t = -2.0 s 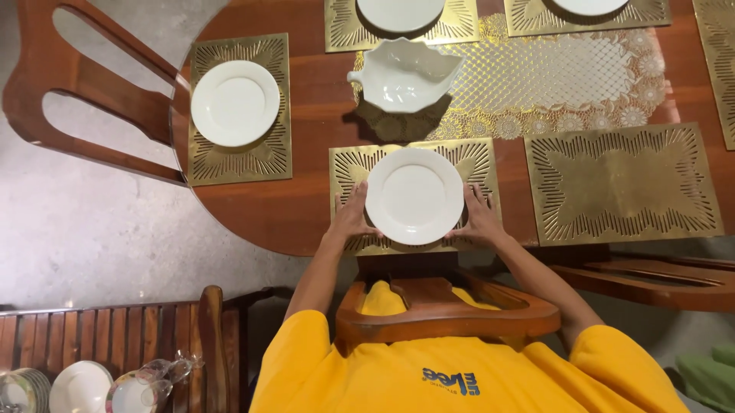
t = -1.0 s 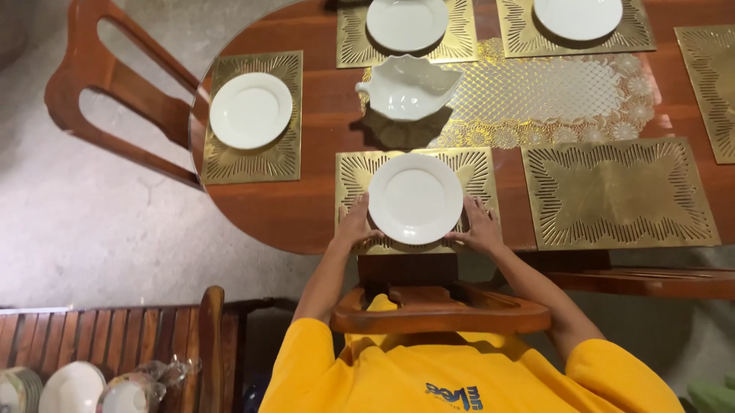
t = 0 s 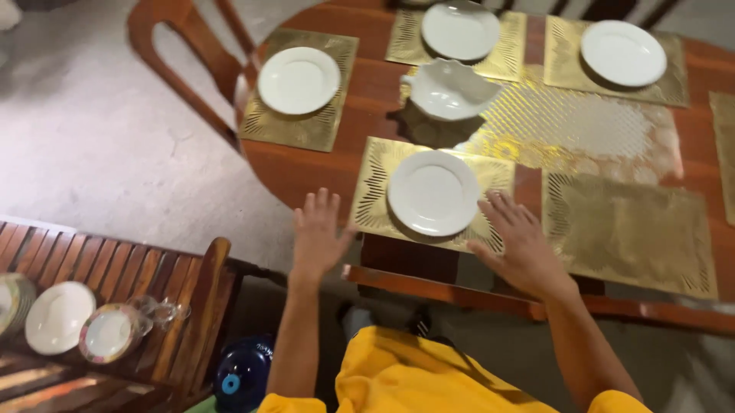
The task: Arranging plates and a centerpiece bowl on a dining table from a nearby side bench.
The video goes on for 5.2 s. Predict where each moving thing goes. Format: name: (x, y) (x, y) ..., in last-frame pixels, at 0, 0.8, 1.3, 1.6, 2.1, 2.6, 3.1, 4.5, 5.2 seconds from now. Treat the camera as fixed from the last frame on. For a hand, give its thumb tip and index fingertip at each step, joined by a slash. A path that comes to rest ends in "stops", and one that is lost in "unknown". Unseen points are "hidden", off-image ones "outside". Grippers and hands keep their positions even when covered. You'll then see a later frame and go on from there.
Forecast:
white dinner plate: (59, 318) (59, 318) (59, 318) (59, 318) (59, 318) (59, 318) (59, 318) (73, 333) outside
left hand: (357, 221)/(333, 190) (142, 261)/(103, 248) (93, 209)/(54, 203) (76, 170)/(40, 169) outside outside outside (90, 322)/(106, 330) (30, 307)/(36, 315)
right hand: (471, 245)/(485, 198) (163, 234)/(166, 192) (115, 176)/(110, 147) (88, 133)/(78, 104) outside outside outside (55, 346)/(50, 353) outside

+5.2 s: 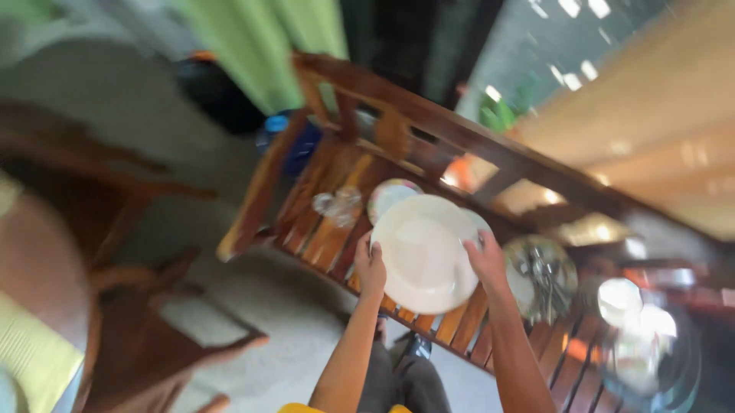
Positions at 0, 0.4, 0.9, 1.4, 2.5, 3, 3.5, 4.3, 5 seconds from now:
white dinner plate: (426, 254) (336, 317) (166, 310) (25, 304) outside outside outside outside outside
left hand: (377, 240)/(375, 230) (266, 347)/(262, 332) (82, 380)/(77, 367) outside outside outside outside outside outside
right hand: (465, 241)/(478, 229) (355, 297)/(367, 261) (92, 410)/(47, 384) outside outside outside outside outside outside

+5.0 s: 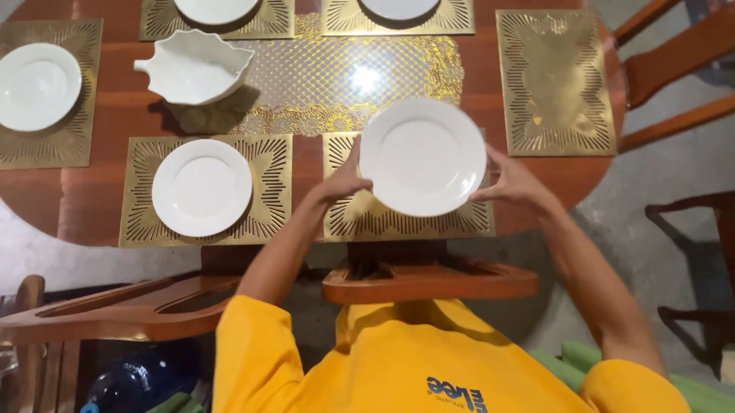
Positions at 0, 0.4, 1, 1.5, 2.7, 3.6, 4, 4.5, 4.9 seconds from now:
white dinner plate: (421, 156) (407, 178) (403, 185) (402, 184) stops
left hand: (374, 186)/(357, 128) (368, 211)/(351, 161) (364, 216)/(350, 166) (362, 216)/(350, 166) (369, 227)/(349, 167) stops
right hand: (471, 200)/(471, 135) (445, 218)/(449, 160) (437, 225)/(450, 171) (435, 224)/(450, 169) stops

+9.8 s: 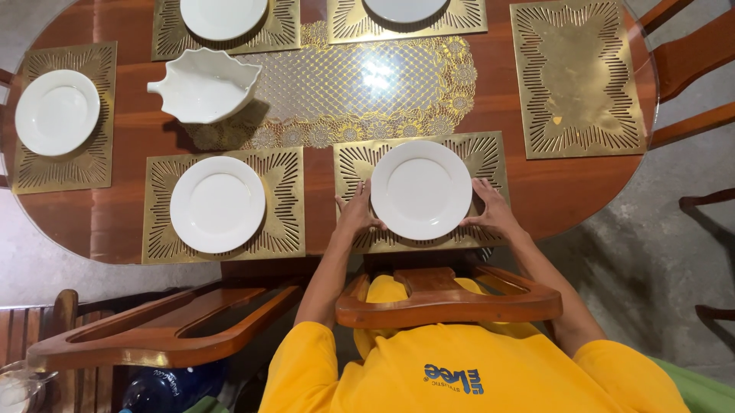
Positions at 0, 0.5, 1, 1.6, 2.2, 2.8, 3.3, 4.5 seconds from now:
left hand: (387, 232)/(366, 176) (389, 233)/(366, 177) (389, 235)/(368, 179) (391, 232)/(365, 178) (390, 231)/(367, 179) (389, 229)/(365, 179) (350, 229)/(321, 202) outside
right hand: (458, 227)/(472, 176) (459, 227)/(473, 177) (458, 230)/(475, 178) (454, 227)/(471, 173) (454, 229)/(471, 174) (455, 227)/(472, 174) (504, 212)/(519, 178) outside

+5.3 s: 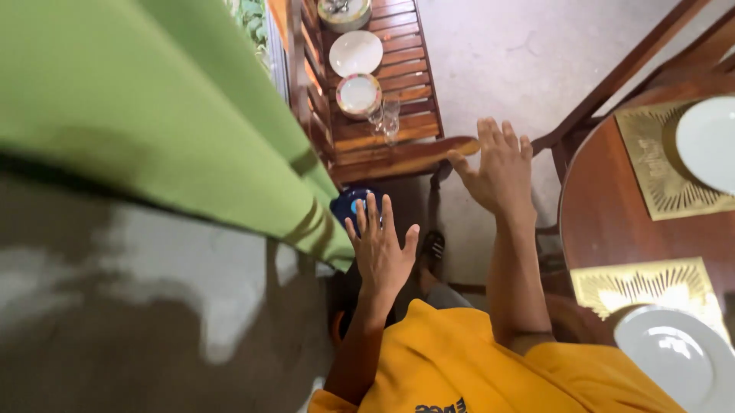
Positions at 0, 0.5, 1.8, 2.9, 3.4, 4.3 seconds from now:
white dinner plate: (356, 54) (356, 54) (356, 54) (356, 54) (349, 67) (362, 26)
left hand: (414, 227)/(383, 198) (477, 101)/(452, 70) outside (367, 21)/(352, 39) (362, 67)/(362, 87) (378, 43)/(374, 56)
right hand: (454, 154)/(486, 122) (492, 87)/(520, 56) outside (338, 5)/outside (340, 61)/(325, 55) (341, 4)/(332, 6)

